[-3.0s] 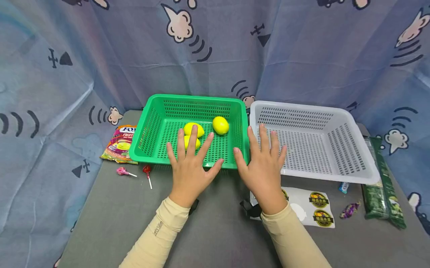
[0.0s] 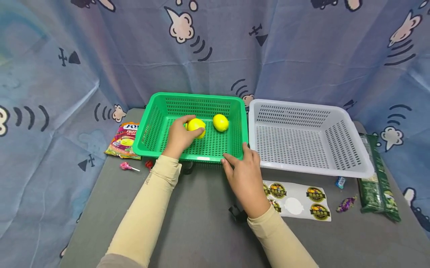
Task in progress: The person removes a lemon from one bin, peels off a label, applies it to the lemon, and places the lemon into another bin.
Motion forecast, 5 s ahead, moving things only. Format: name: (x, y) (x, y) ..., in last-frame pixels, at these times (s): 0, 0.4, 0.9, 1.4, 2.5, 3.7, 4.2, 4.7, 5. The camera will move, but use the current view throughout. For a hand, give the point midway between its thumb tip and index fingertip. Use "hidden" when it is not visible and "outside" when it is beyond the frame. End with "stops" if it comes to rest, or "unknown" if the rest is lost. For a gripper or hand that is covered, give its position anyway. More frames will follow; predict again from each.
yellow lemon: (196, 129) (199, 166) (207, 186) (221, 181) (221, 181) (235, 187) (234, 196) (222, 186) (221, 195)
round black and gold label: (265, 190) (265, 190) (265, 190) (265, 190) (272, 190) (241, 189) (236, 192) (229, 185) (229, 188)
left hand: (207, 124) (210, 161) (218, 181) (260, 195) (262, 187) (243, 183) (238, 185) (231, 180) (235, 183)
right hand: (230, 158) (231, 157) (237, 157) (280, 186) (286, 193) (255, 190) (253, 194) (249, 180) (231, 185)

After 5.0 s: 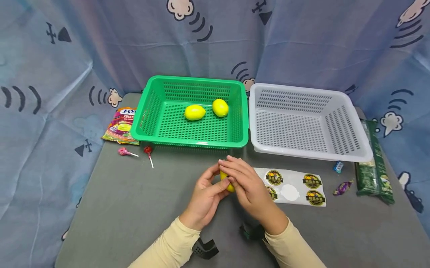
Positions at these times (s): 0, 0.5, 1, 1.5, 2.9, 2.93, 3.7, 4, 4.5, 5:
yellow lemon: (227, 181) (230, 177) (226, 184) (231, 175) (223, 173) (223, 173) (259, 131) (287, 112) (276, 123) (276, 123)
round black and gold label: (231, 175) (232, 180) (233, 178) (233, 175) (223, 170) (223, 170) (260, 128) (289, 110) (285, 116) (280, 123)
left hand: (235, 169) (232, 169) (231, 171) (232, 170) (222, 164) (222, 164) (269, 126) (299, 110) (299, 112) (241, 151)
right hand: (232, 172) (235, 167) (231, 175) (230, 168) (270, 156) (275, 154) (298, 151) (298, 151) (298, 151) (302, 137)

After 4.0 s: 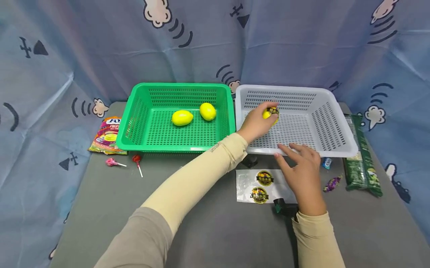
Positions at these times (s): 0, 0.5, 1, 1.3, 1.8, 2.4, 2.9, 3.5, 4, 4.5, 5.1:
yellow lemon: (270, 113) (261, 125) stops
yellow lemon: (182, 118) (182, 118) (182, 118) (182, 118) (182, 118) (186, 119) (191, 108) (200, 179) (202, 177) (197, 176) (197, 176)
round black and gold label: (273, 111) (269, 118) (264, 125) stops
left hand: (283, 110) (283, 111) (227, 154) (199, 165) (182, 128) (198, 109) (204, 107) (212, 173) (215, 173) (250, 184) (262, 188)
right hand: (285, 150) (285, 151) (287, 137) (231, 133) (216, 147) (215, 148) (216, 148) (216, 147) (235, 146) (279, 182) (272, 190)

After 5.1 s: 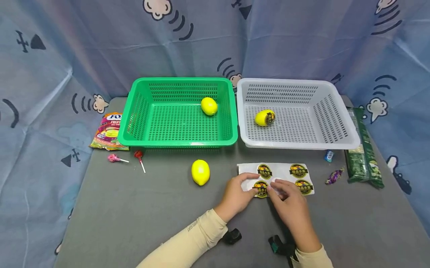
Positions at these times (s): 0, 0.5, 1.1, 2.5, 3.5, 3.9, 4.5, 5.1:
yellow lemon: (200, 172) (200, 172) (202, 171) (208, 169) (209, 172) (210, 175) (217, 176) (213, 170)
round black and gold label: (261, 189) (264, 189) (243, 179) (211, 171) (209, 170) (213, 174) (220, 177) (214, 168)
left hand: (266, 182) (254, 180) (213, 169) (212, 162) (211, 158) (214, 160) (217, 163) (219, 163)
right hand: (276, 185) (277, 188) (256, 180) (225, 171) (238, 162) (219, 167) (224, 164) (226, 166)

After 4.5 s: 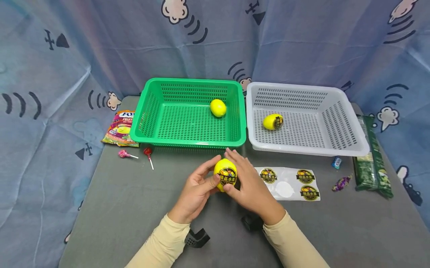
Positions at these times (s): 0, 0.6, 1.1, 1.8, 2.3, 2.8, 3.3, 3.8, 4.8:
yellow lemon: (225, 175) (222, 169) (221, 170) (221, 167) (227, 155) (278, 124) (283, 121) stops
round black and gold label: (227, 176) (222, 167) (221, 170) (220, 167) (225, 153) (279, 118) (281, 119) stops
left hand: (225, 163) (227, 163) (230, 167) (228, 166) (233, 151) (289, 117) (267, 130) (223, 167) (230, 109)
right hand: (232, 164) (233, 166) (235, 166) (241, 162) (303, 145) (302, 146) (302, 146) (258, 134) (226, 144)

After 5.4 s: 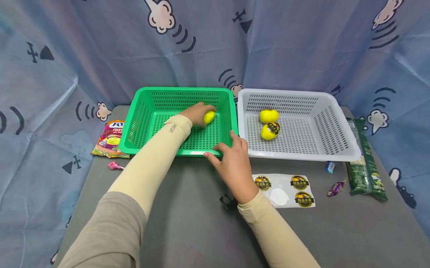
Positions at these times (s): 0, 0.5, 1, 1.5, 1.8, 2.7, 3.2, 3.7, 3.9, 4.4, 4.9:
yellow lemon: (208, 117) (196, 122) (196, 181) (205, 180) (203, 180) (203, 180) (203, 180) (208, 183) (211, 187) (216, 190) (220, 191)
round black and gold label: (262, 183) (262, 183) (262, 183) (262, 183) (262, 183) (257, 188) (266, 186) (231, 186) (222, 189) (222, 191) (220, 187)
white label backing sheet: (276, 191) (276, 191) (276, 191) (276, 191) (276, 191) (268, 195) stops
left hand: (218, 119) (212, 122) (208, 179) (228, 183) (260, 186) (265, 184) (251, 180) (222, 181) (225, 186) (227, 184) (223, 174)
right hand: (217, 153) (218, 152) (217, 151) (244, 156) (270, 180) (274, 187) (279, 191) (245, 192) (236, 193) (234, 193) (235, 185)

